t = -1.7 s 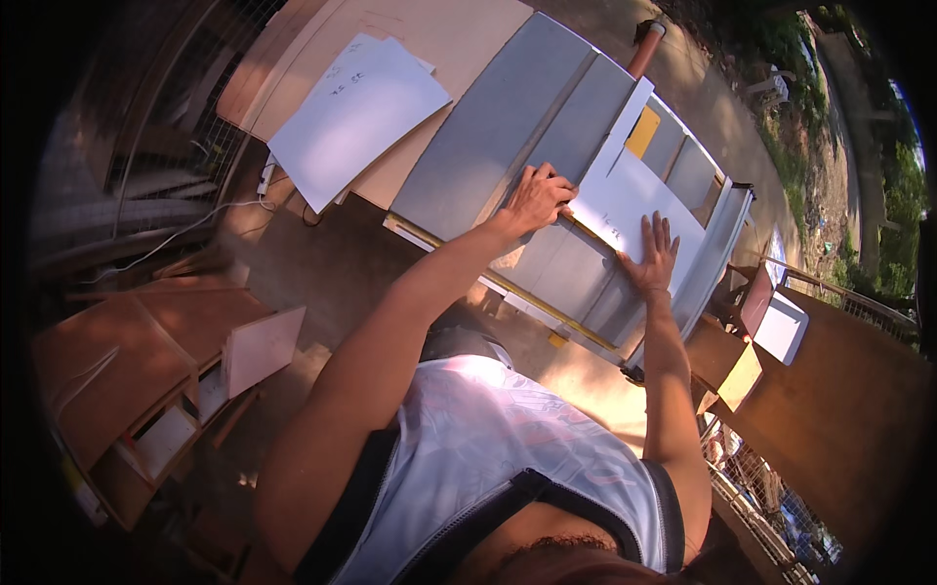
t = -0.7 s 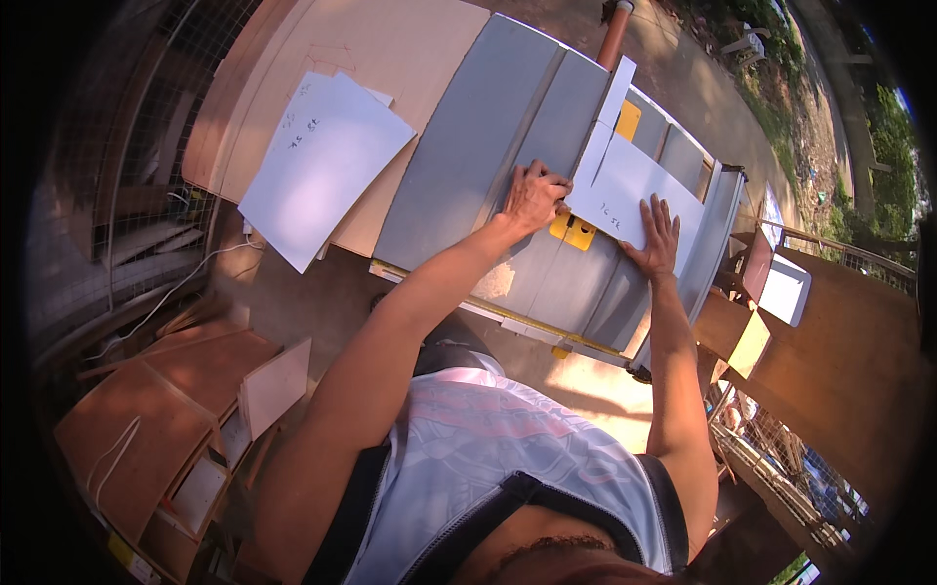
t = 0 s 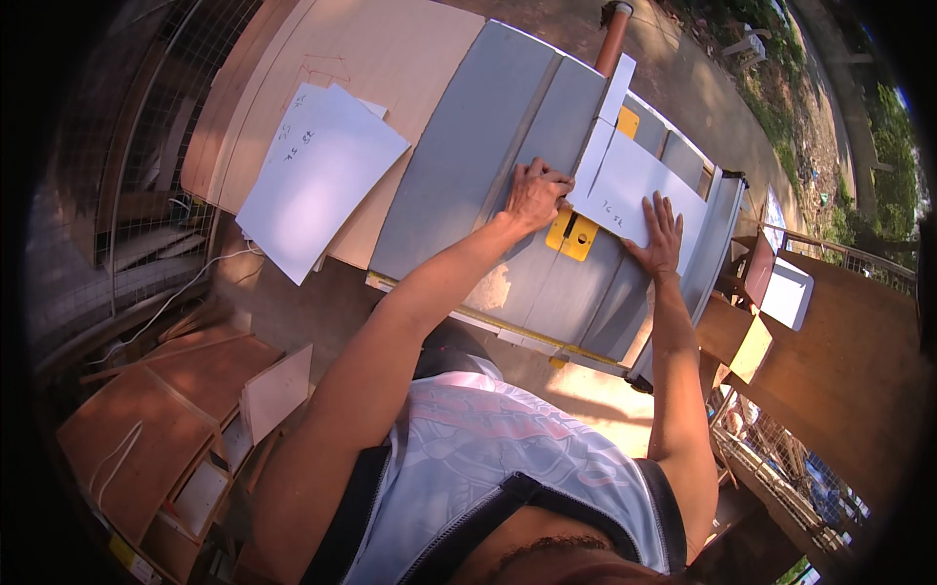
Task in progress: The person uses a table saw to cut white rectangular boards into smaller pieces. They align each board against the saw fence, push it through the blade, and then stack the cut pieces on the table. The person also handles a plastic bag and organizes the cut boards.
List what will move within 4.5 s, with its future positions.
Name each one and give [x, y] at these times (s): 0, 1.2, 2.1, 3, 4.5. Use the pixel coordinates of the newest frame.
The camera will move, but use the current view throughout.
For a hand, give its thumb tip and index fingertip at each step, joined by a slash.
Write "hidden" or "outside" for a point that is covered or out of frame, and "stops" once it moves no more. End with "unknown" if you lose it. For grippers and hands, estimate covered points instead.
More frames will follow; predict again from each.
white rectangular board: [641, 195] [658, 157] [667, 124] [669, 118] [283, 316]
narrow white offcut strip: [590, 164] [596, 144] [569, 126] stops
left hand: [562, 201]/[569, 187] [570, 187]/[575, 162] [545, 155]/[539, 134] [413, 317]/[417, 318] [328, 391]/[326, 381]

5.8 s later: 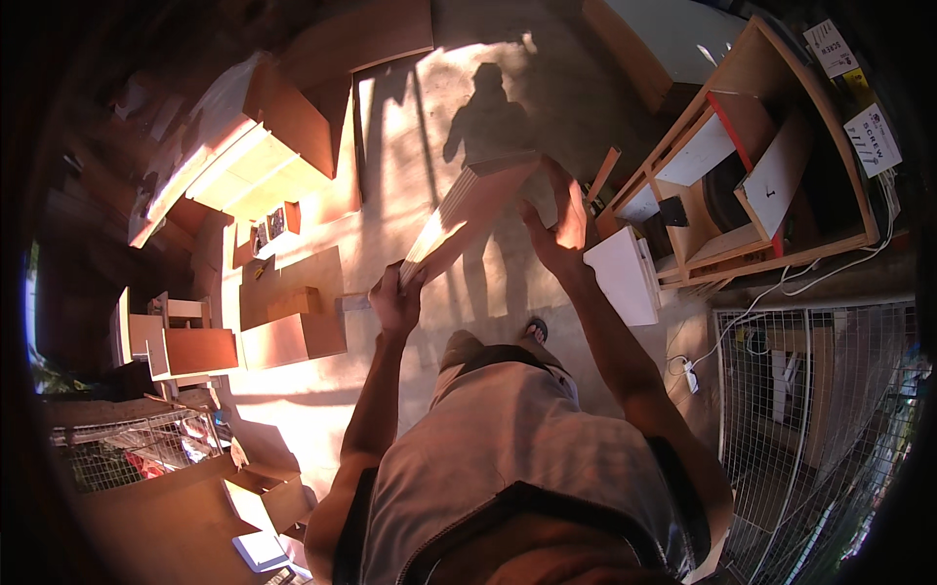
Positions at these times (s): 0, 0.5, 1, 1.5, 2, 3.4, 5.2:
white rectangular board: [476, 212] [423, 191] [349, 191] [311, 216] [293, 245] [474, 456] [544, 518]
left hand: [422, 272]/[408, 266] [382, 249]/[371, 242] [322, 236]/[315, 236] [292, 253]/[286, 263] [322, 239]/[307, 246] [566, 471]/[570, 471] [602, 522]/[606, 523]
right hand: [522, 205]/[548, 161] [501, 152]/[497, 149] [398, 122]/[398, 131] [333, 156]/[341, 164] [304, 234]/[301, 246] [449, 418]/[457, 418] [535, 496]/[534, 500]

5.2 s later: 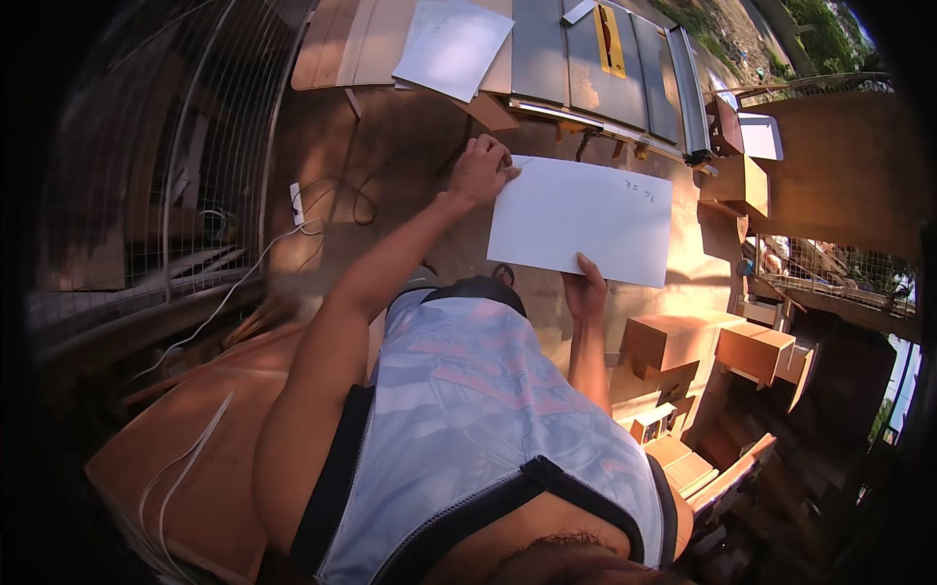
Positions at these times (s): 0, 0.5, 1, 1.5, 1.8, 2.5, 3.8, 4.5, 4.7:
white rectangular board: [581, 218] [580, 210] [672, 242] [729, 340] [729, 412] [682, 496] [768, 200] [440, 144] [299, 181]
clear plastic film: [517, 170] [615, 234] [668, 290] [707, 370] [704, 445] [650, 531] [752, 221] [597, 115] [474, 116]
left hand: [510, 165]/[503, 157] [611, 293]/[607, 285] [610, 232]/[619, 212] [701, 321]/[725, 307] [697, 398]/[719, 394] [685, 443]/[701, 437] [750, 215]/[744, 163] [228, 517]/[147, 351] [212, 417]/[183, 327]
right hand: [585, 257]/[579, 237] [578, 252]/[568, 232] [649, 284]/[641, 266] [703, 367]/[705, 352] [691, 436]/[700, 425] [633, 512]/[643, 509] [728, 238]/[746, 200] [538, 156]/[536, 84] [421, 175]/[405, 123]

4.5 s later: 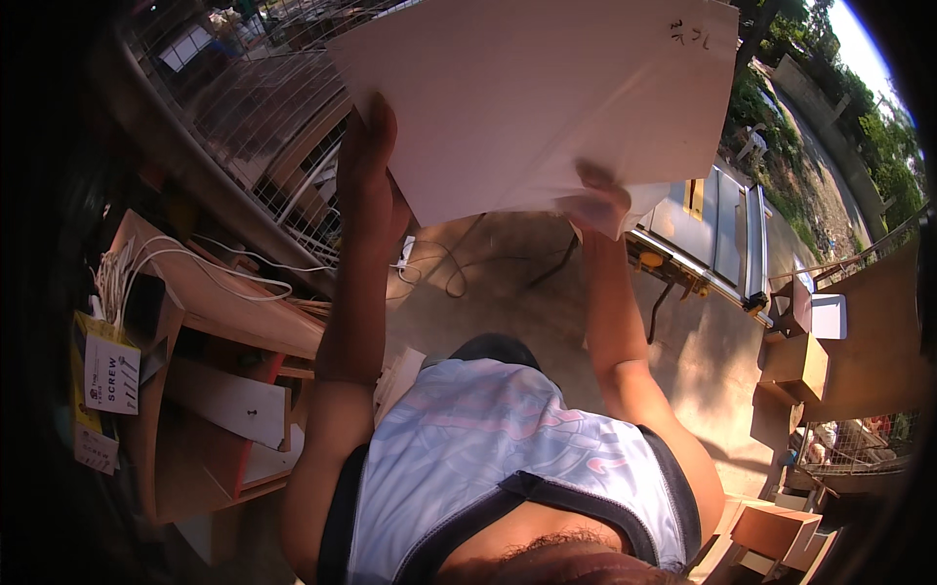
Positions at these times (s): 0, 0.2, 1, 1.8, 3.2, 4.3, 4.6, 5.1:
white rectangular board: [539, 99] [468, 124] [374, 207] [406, 199] [438, 206] [440, 204] [429, 197] [373, 215]
clear plastic film: [630, 154] [565, 158] [436, 205] [434, 182] [442, 204] [515, 200] [493, 207] [524, 183]
left hand: [383, 104]/[398, 81] [359, 149]/[363, 139] [311, 253]/[309, 247] [348, 254]/[346, 247] [382, 305]/[393, 296] [380, 242]/[367, 239] [378, 240]/[362, 235] [319, 271]/[307, 269]
right hand: [593, 172]/[598, 132] [524, 183]/[526, 148] [481, 196]/[476, 208] [415, 224]/[427, 229] [420, 286]/[421, 278] [599, 229]/[594, 231] [566, 202]/[543, 213] [595, 197]/[598, 207]

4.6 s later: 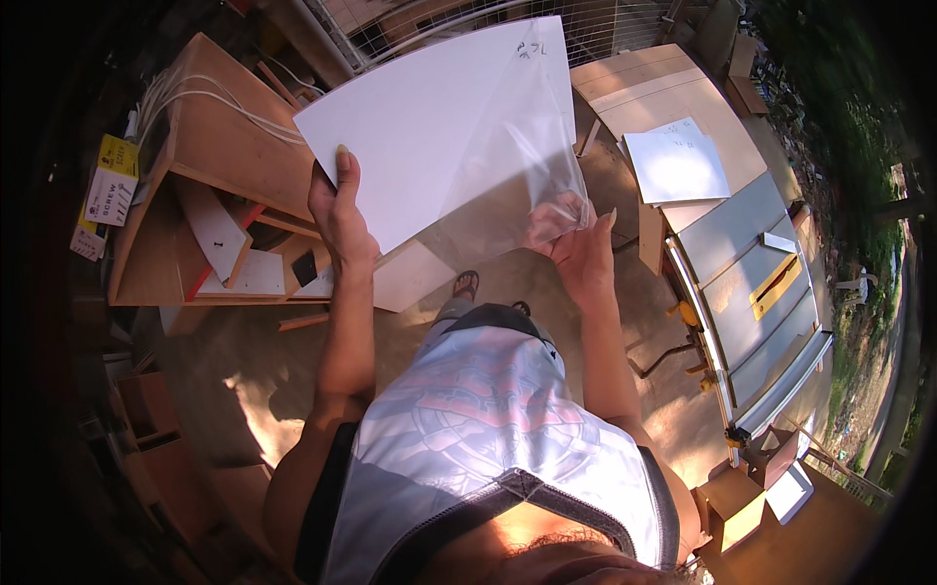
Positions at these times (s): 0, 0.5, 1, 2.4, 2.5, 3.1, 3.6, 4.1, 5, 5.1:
white rectangular board: [436, 124] [375, 118] [367, 113] [403, 133] [406, 133] [408, 134] [411, 136] [416, 149] [396, 152] [391, 145]
clear plastic film: [505, 168] [588, 159] [605, 264] [660, 288] [668, 294] [648, 279] [607, 286] [612, 303] [620, 334] [620, 334]
left hand: [344, 152]/[350, 136] [284, 161]/[293, 148] [261, 168]/[280, 150] [293, 167]/[305, 152] [297, 165]/[307, 152] [295, 169]/[306, 159] [296, 174]/[312, 161] [326, 168]/[334, 153] [272, 211]/[279, 188] [269, 196]/[282, 179]
right hand: [594, 211]/[562, 206] [652, 224]/[647, 236] [662, 274]/[656, 267] [685, 305]/[691, 305] [693, 302]/[699, 302] [622, 308]/[629, 304] [587, 292]/[597, 290] [578, 244]/[581, 248] [524, 135]/[517, 120] [513, 122]/[510, 111]

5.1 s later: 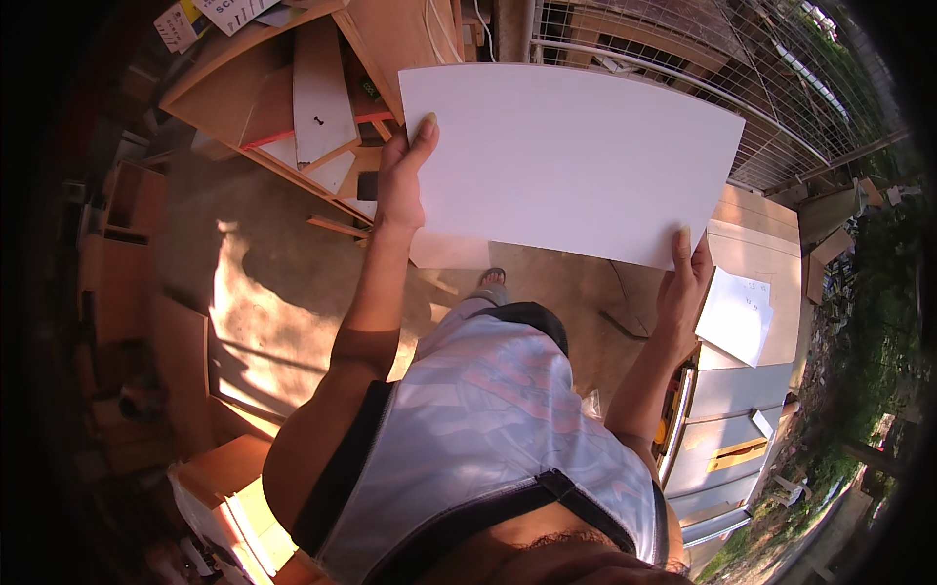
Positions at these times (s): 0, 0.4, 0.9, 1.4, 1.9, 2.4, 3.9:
white rectangular board: [567, 159] [584, 150] [653, 161] [707, 198] [704, 211] [703, 211] [703, 202]
left hand: [428, 122]/[446, 112] [482, 100]/[499, 113] [591, 114]/[602, 126] [670, 157]/[673, 170] [671, 170]/[664, 185] [668, 164]/[654, 180] [617, 193]/[606, 201]
right hand: [683, 230]/[680, 212] [672, 212]/[651, 207] [678, 296]/[670, 297] [697, 300]/[692, 308] [712, 279]/[708, 289] [725, 289]/[720, 300] [756, 341]/[754, 346]

